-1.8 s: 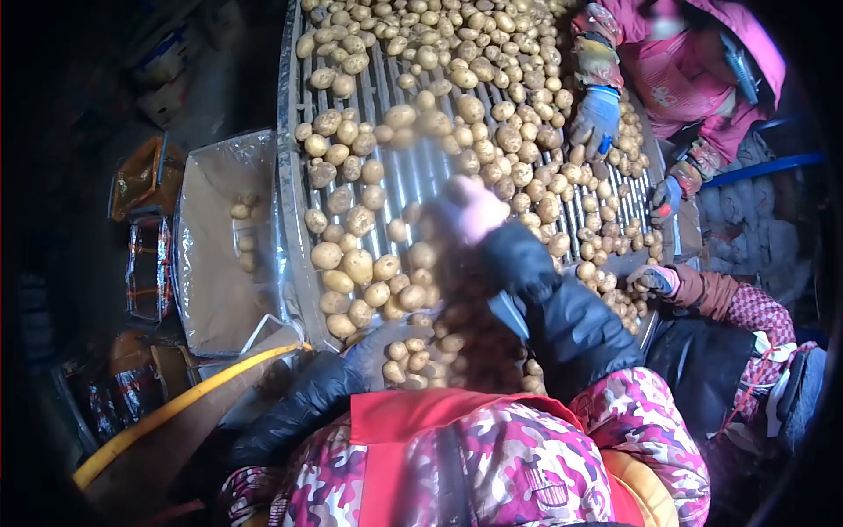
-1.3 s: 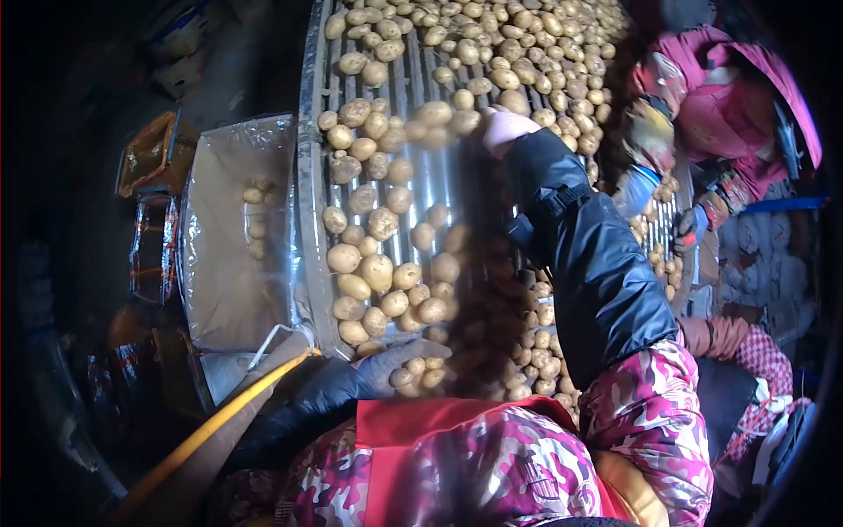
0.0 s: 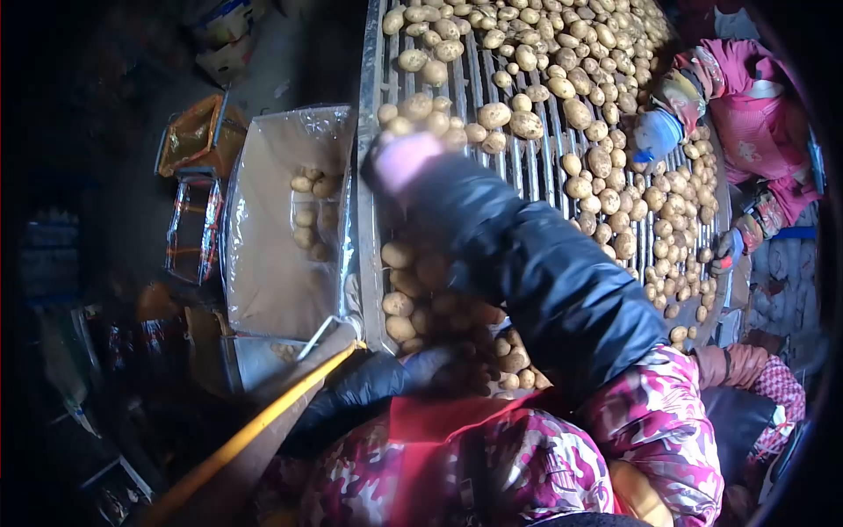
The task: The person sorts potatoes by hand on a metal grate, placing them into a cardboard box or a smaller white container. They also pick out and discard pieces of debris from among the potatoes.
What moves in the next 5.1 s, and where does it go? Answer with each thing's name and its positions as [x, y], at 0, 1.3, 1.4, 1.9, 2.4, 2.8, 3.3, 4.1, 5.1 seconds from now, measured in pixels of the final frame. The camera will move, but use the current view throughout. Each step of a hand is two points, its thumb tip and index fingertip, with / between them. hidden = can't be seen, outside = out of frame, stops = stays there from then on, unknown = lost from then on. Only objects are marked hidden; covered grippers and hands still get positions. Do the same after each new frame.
left hand: [470, 349]/[489, 356] [472, 359]/[486, 364] [472, 361]/[485, 366] [470, 366]/[481, 370] [470, 362]/[474, 371] [473, 350]/[480, 359] [477, 350]/[486, 358] [455, 341]/[473, 351] [331, 393]/[332, 370]
right hand: [394, 169]/[392, 156] [396, 174]/[393, 167] [398, 171]/[395, 162] [420, 158]/[412, 150] [455, 124]/[451, 124] [520, 61]/[522, 63] [517, 65]/[511, 62] [553, 306]/[526, 290] [419, 381]/[406, 349]

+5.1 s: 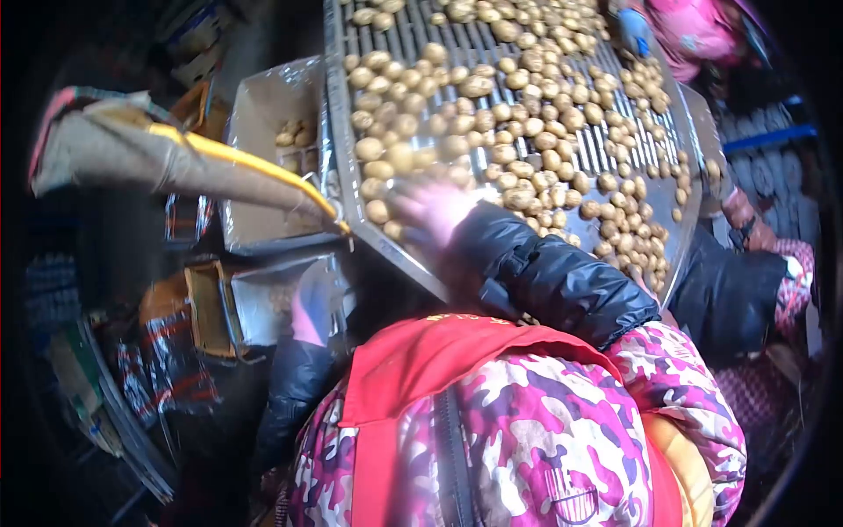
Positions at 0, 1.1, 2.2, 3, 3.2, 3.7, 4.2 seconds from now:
handful of large potatoes: hidden hidden [402, 218] [412, 209] [422, 181] [419, 182] [408, 184]
left hand: [314, 281]/[317, 269] [427, 194]/[422, 166] [394, 176]/[433, 183] [402, 184]/[426, 179] [406, 158]/[437, 160] [408, 160]/[433, 166] [406, 169]/[416, 169]
right hand: [397, 242]/[380, 203] [468, 86]/[466, 76] [400, 64]/[392, 55] [464, 35]/[460, 32] [471, 34]/[463, 26] [504, 43]/[494, 41] [529, 63]/[534, 63]

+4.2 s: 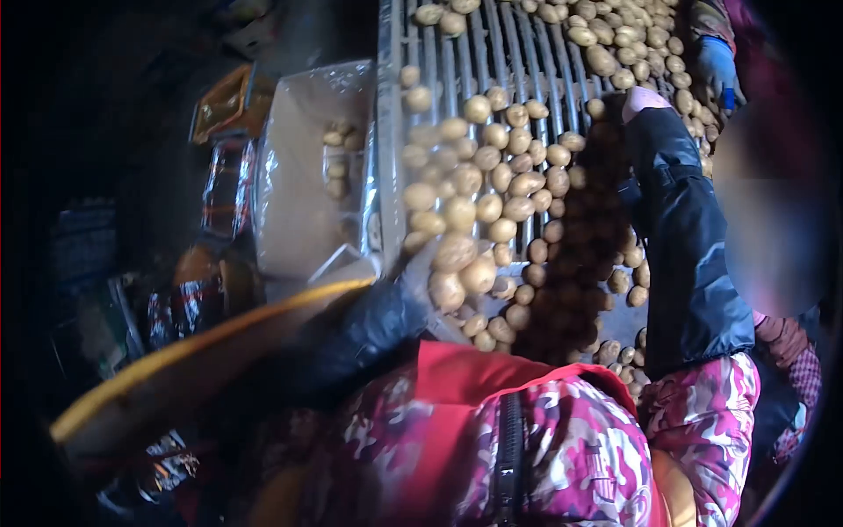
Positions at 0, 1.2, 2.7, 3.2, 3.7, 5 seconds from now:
handful of large potatoes: [458, 271] [491, 286] [483, 297] [333, 323] [194, 228] hidden
left hand: [458, 261]/[471, 246] [470, 246]/[514, 261] [480, 250]/[532, 266] [292, 308]/[334, 292] [185, 226]/[198, 215] [380, 297]/[386, 289]
right hand: [625, 105]/[629, 102] [525, 308]/[527, 257] [543, 299]/[544, 278] [537, 292]/[536, 273] [537, 309]/[539, 289] [550, 341]/[549, 311]

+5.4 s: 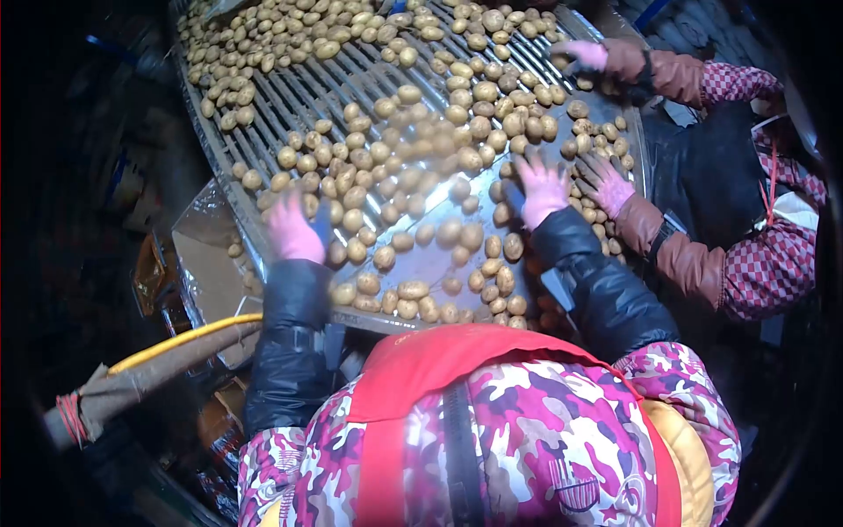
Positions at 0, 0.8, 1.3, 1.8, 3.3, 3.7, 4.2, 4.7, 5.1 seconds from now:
handful of small potatoes: hidden hidden hidden hidden hidden [378, 329] [372, 312] hidden hidden
left hand: [325, 205]/[298, 187] [368, 272]/[353, 239] [369, 271]/[365, 252] [363, 287]/[355, 270] [328, 338]/[351, 318] [366, 317]/[385, 306] [371, 297]/[393, 290] [382, 296]/[408, 296] [390, 306]/[410, 309]
right hand: [505, 192]/[511, 163] [446, 175]/[446, 170] [424, 123]/[426, 113] [440, 117]/[437, 110] [391, 296]/[386, 276] [422, 254]/[403, 216] [487, 85]/[498, 59] [386, 139]/[374, 119] [357, 38]/[366, 11]

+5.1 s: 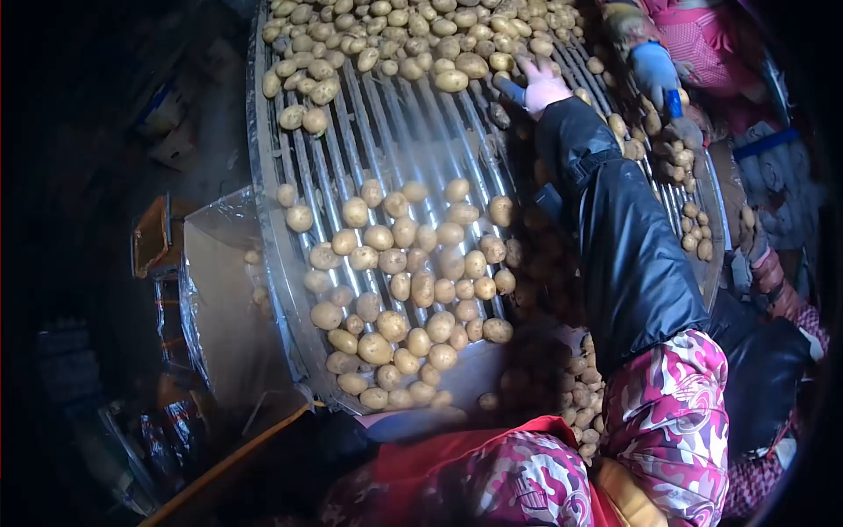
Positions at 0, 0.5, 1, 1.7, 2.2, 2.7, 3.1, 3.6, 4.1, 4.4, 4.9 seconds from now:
left hand: [426, 422]/[443, 425] [431, 418]/[442, 426] [442, 426]/[448, 437] [378, 405]/[410, 395] [318, 428]/[308, 409] [371, 279]/[333, 248] [419, 270]/[393, 232] [469, 291]/[470, 256] [355, 217]/[334, 198] [470, 249]/[449, 217] [308, 129]/[324, 104]
right hand: [496, 89]/[517, 58] [564, 173]/[562, 151] [549, 201]/[547, 172] [427, 351]/[427, 311] [488, 412]/[486, 388] [540, 399]/[551, 373] [538, 382]/[554, 347] [582, 280]/[596, 251] [526, 364]/[537, 329] [523, 287]/[527, 250] [547, 338]/[566, 305]

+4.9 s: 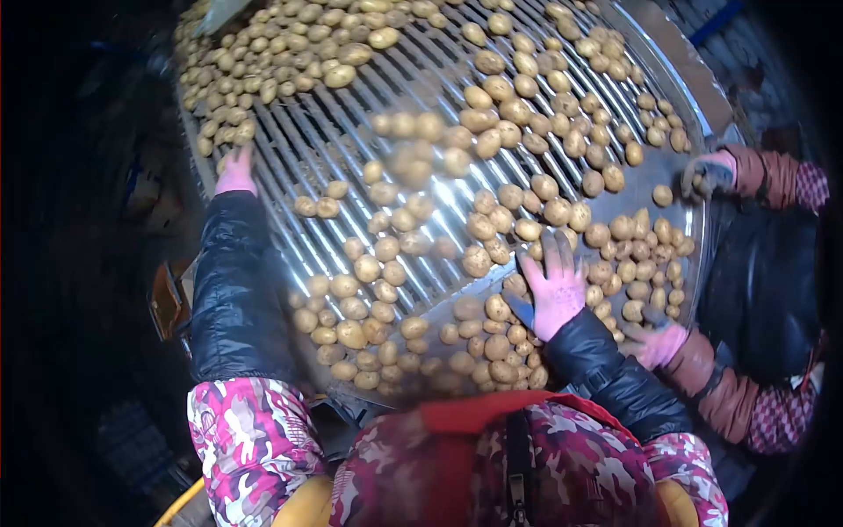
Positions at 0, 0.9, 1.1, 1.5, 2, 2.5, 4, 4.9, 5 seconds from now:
large round potato: hidden [322, 310] [330, 386] hidden hidden hidden hidden hidden hidden
left hand: [243, 170]/[248, 143] [351, 323]/[311, 283] [342, 399]/[317, 350] [338, 408]/[352, 386] [373, 378]/[388, 359] [351, 319]/[309, 292] [377, 354]/[352, 330] [274, 436]/[280, 431] [251, 432]/[255, 426]
right hand: [514, 294]/[525, 253] [509, 292]/[522, 255] [507, 292]/[522, 253] [507, 290]/[521, 251] [510, 288]/[523, 253] [497, 331]/[508, 306] [503, 327]/[508, 314] [480, 380]/[478, 356] [477, 388]/[477, 363]

